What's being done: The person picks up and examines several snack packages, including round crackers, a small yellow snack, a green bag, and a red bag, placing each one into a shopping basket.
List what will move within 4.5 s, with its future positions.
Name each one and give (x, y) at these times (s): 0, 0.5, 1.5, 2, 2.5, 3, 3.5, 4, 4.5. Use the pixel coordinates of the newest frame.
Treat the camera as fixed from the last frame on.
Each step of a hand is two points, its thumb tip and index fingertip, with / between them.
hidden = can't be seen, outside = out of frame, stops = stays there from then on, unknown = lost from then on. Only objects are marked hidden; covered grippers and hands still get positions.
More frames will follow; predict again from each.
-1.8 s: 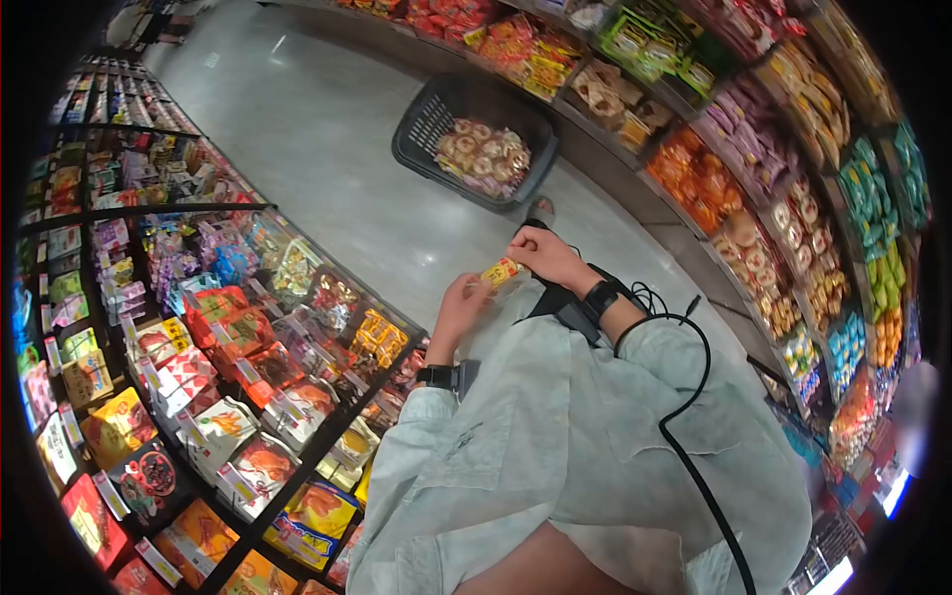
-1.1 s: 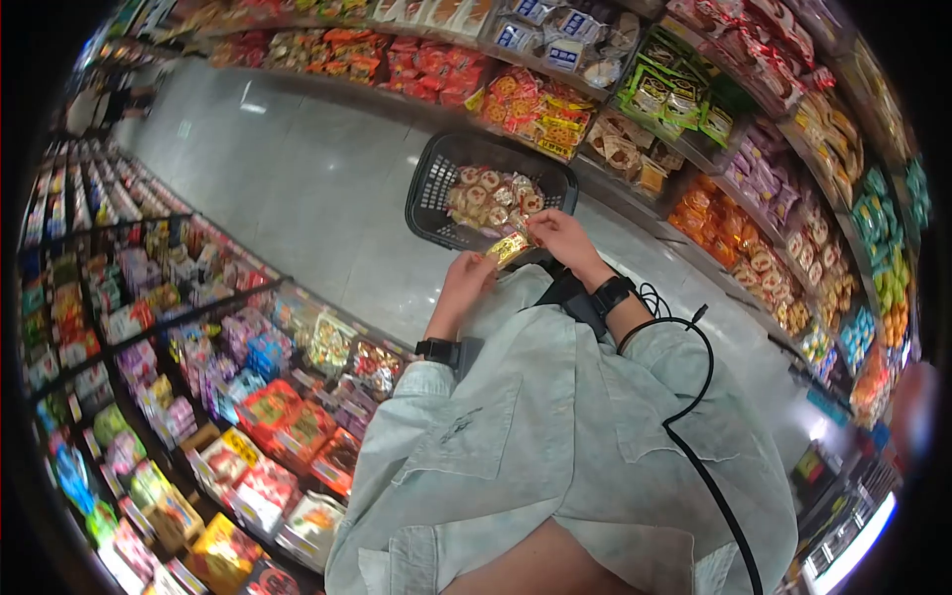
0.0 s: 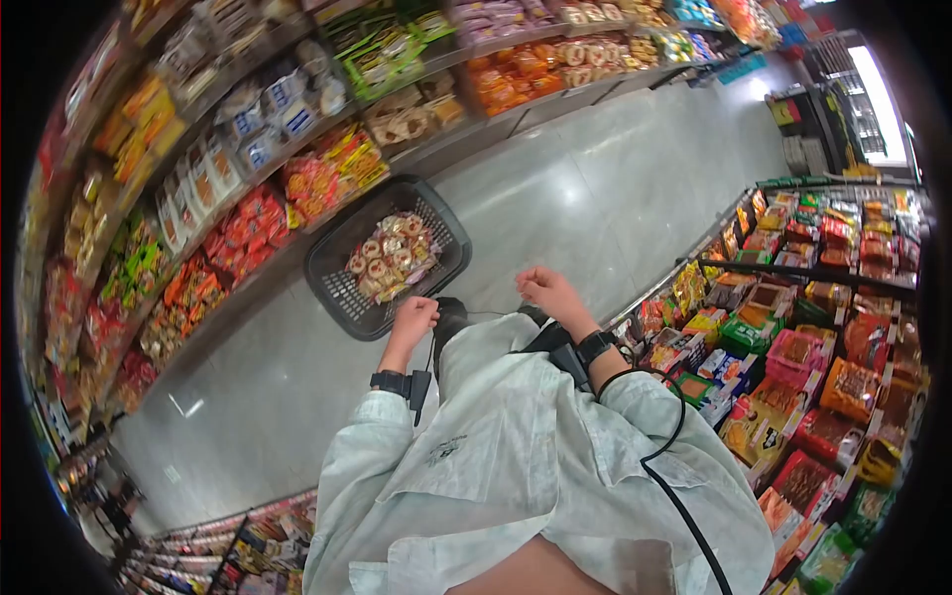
small yellow cracker packet: hidden hidden hidden hidden hidden hidden hidden (681, 9) (708, 37)
left hand: (436, 303)/(434, 304) (521, 282)/(516, 287) (628, 119)/(616, 133) (635, 93)/(629, 106) (672, 54)/(668, 58) (663, 27)/(654, 25) (660, 18)/(653, 20) (682, 8)/(679, 9) (704, 26)/(703, 29)
right hand: (524, 285)/(519, 283) (602, 261)/(594, 259) (677, 174)/(672, 175) (691, 117)/(686, 116) (708, 96)/(704, 96) (720, 80)/(717, 80) (715, 65)/(711, 64) (714, 71)/(711, 71) (712, 49)/(706, 40)

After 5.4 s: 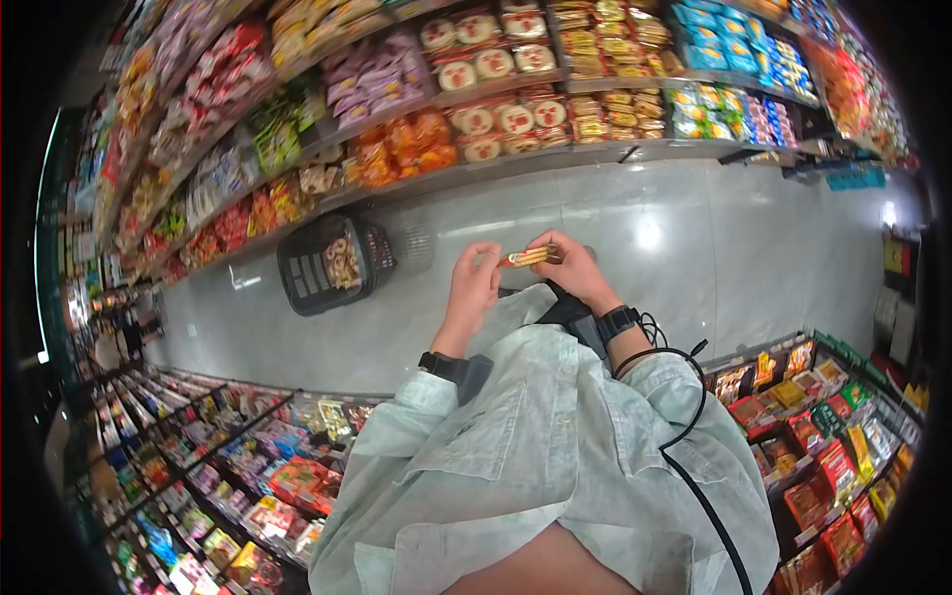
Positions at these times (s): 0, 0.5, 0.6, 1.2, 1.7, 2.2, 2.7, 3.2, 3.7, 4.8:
small yellow cracker packet: (531, 256) (371, 346) (354, 355) (281, 368) (250, 321) hidden hidden hidden hidden hidden
left hand: (494, 249)/(500, 253) (365, 360)/(370, 348) (352, 368)/(355, 356) (284, 380)/(290, 384) (250, 333)/(253, 339) (235, 315)/(240, 317) (270, 338)/(274, 340) (279, 336)/(282, 337) (301, 343)/(302, 346) (266, 162)/(267, 159)
right hand: (533, 268)/(532, 251) (377, 349)/(369, 336) (356, 347)/(351, 336) (272, 354)/(277, 354) (245, 306)/(251, 306) (238, 283)/(240, 282) (260, 318)/(261, 316) (278, 327)/(280, 324) (323, 331)/(323, 328) (357, 204)/(359, 203)

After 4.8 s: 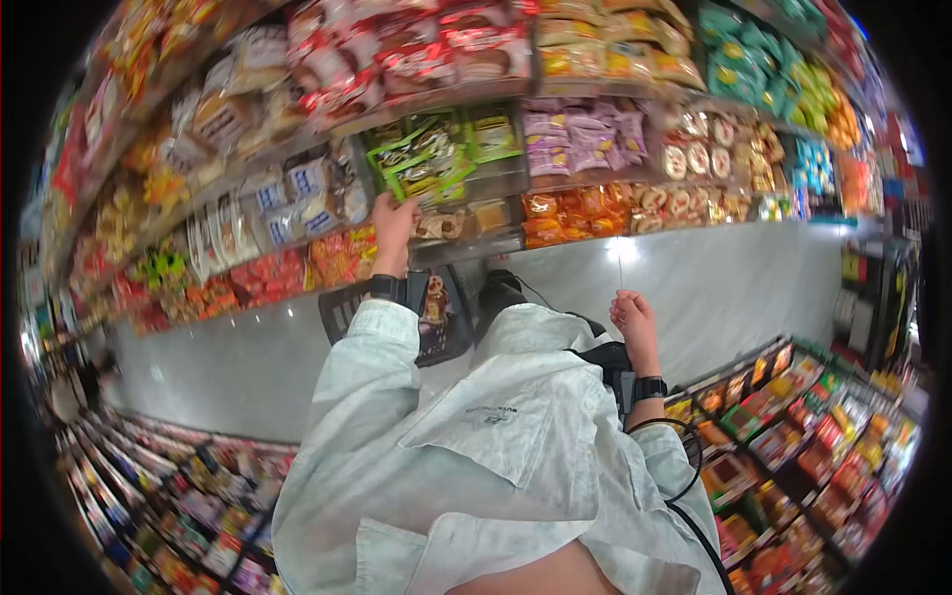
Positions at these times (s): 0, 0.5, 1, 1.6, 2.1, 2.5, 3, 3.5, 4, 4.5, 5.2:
green snack bag with dark label: (433, 184) (509, 241) (545, 289) (489, 345) (454, 386) (447, 392) (461, 337) (457, 326) (414, 308) stops
left hand: (414, 197)/(405, 191) (502, 259)/(502, 255) (579, 351)/(580, 335) (565, 442)/(564, 428) (520, 478)/(504, 462) (494, 487)/(470, 470) (423, 460)/(407, 435) (388, 444)/(382, 426) (336, 434)/(338, 422) (367, 464)/(372, 457) outside
right hand: (623, 297)/(619, 294) (600, 282)/(593, 279) (609, 348)/(609, 345) (591, 421)/(589, 422) (538, 455)/(537, 452) (502, 467)/(499, 462) (436, 446)/(438, 439) (405, 444)/(409, 430) (379, 401)/(379, 396) (441, 435)/(440, 430) (532, 462)/(530, 456)

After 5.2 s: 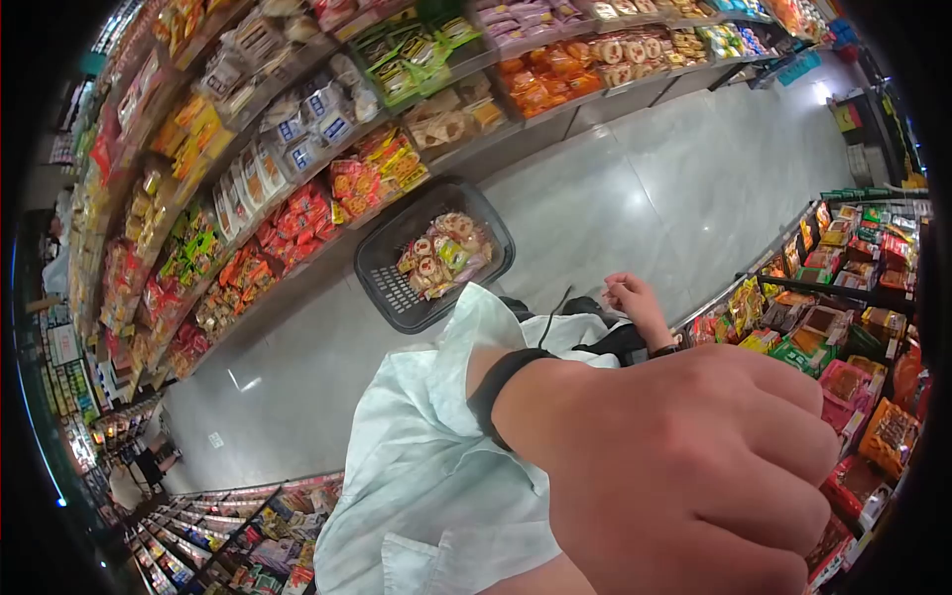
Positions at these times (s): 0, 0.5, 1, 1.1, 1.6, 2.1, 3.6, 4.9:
small yellow cracker packet: hidden hidden hidden hidden hidden hidden (753, 34) (760, 186)
left hand: (769, 566)/(785, 534) (648, 206)/(651, 214) (576, 246)/(579, 249) (593, 217)/(595, 223) (679, 102)/(680, 107) (644, 148)/(645, 154) (760, 36)/(758, 38) (773, 204)/(768, 208)
right hand: (612, 283)/(608, 281) (703, 267)/(697, 265) (750, 240)/(747, 240) (766, 230)/(763, 230) (761, 143)/(758, 144) (757, 82)/(755, 82) (754, 31)/(748, 33) (757, 172)/(754, 171)

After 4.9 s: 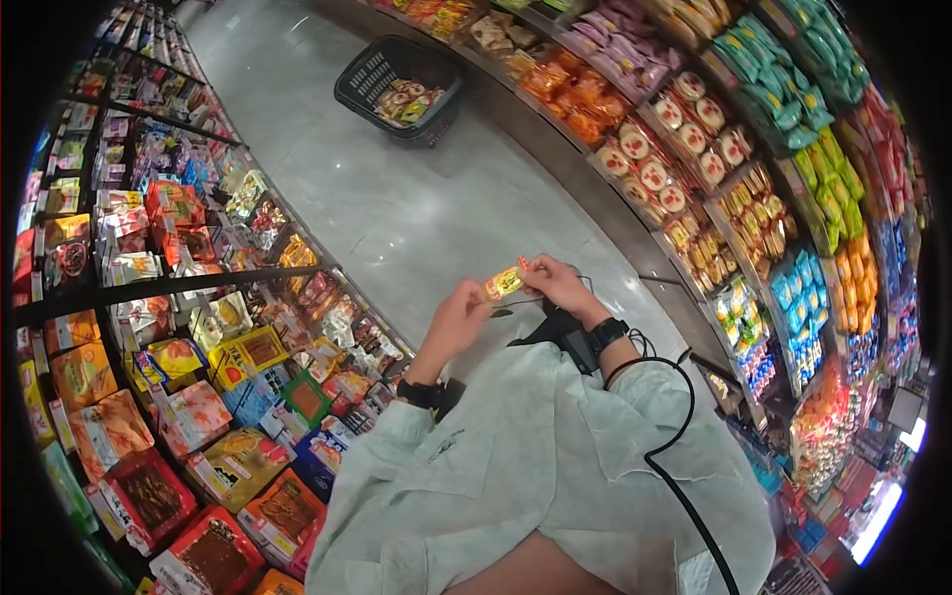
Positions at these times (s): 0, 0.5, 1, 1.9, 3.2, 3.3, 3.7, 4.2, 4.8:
small yellow cracker packet: (506, 281) (369, 207) (352, 116) hidden hidden hidden hidden hidden hidden
left hand: (487, 306)/(480, 298) (372, 236)/(365, 236) (346, 135)/(343, 137) (294, 120)/(296, 122) (221, 154)/(224, 157) (219, 162)/(221, 165) (213, 129)/(212, 132) (215, 105)/(217, 109) (271, 18)/(271, 20)
right hand: (522, 273)/(527, 276) (373, 193)/(385, 192) (355, 100)/(367, 110) (361, 52)/(364, 55) (235, 84)/(237, 86) (234, 83)/(236, 85) (227, 62)/(229, 64) (239, 23)/(239, 26) outside

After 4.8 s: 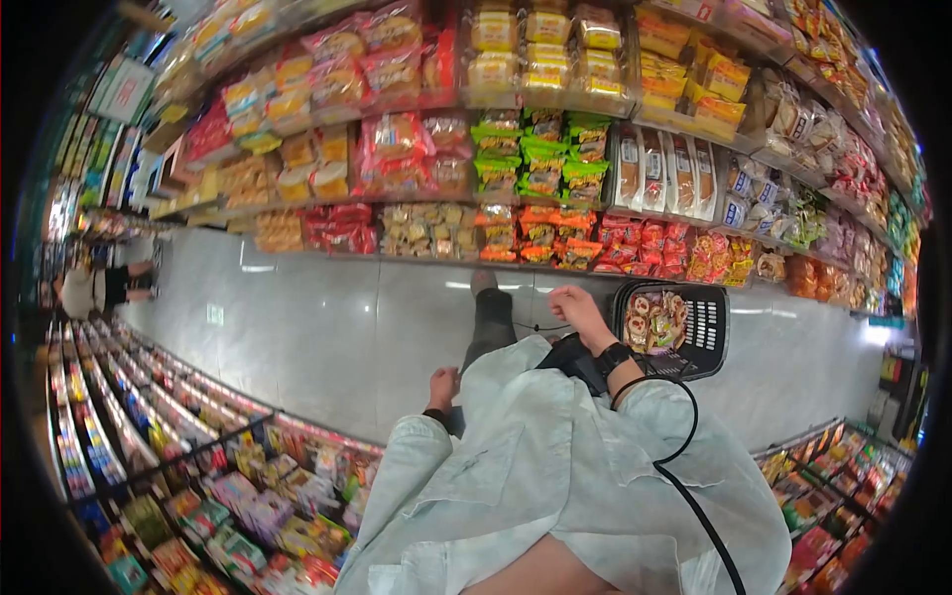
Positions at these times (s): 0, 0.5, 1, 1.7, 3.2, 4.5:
green snack bag with orange lettering: (495, 178) (495, 178) (501, 151) (496, 291) (698, 403) hidden
left hand: (455, 368)/(458, 371) (461, 171)/(459, 158) (485, 138)/(479, 135) (487, 302)/(490, 279) (623, 387)/(625, 375) (636, 266)/(632, 260)
right hand: (556, 297)/(551, 298) (567, 241)/(565, 238) (556, 220)/(555, 218) (500, 302)/(501, 299) (670, 408)/(666, 402) (669, 282)/(669, 274)

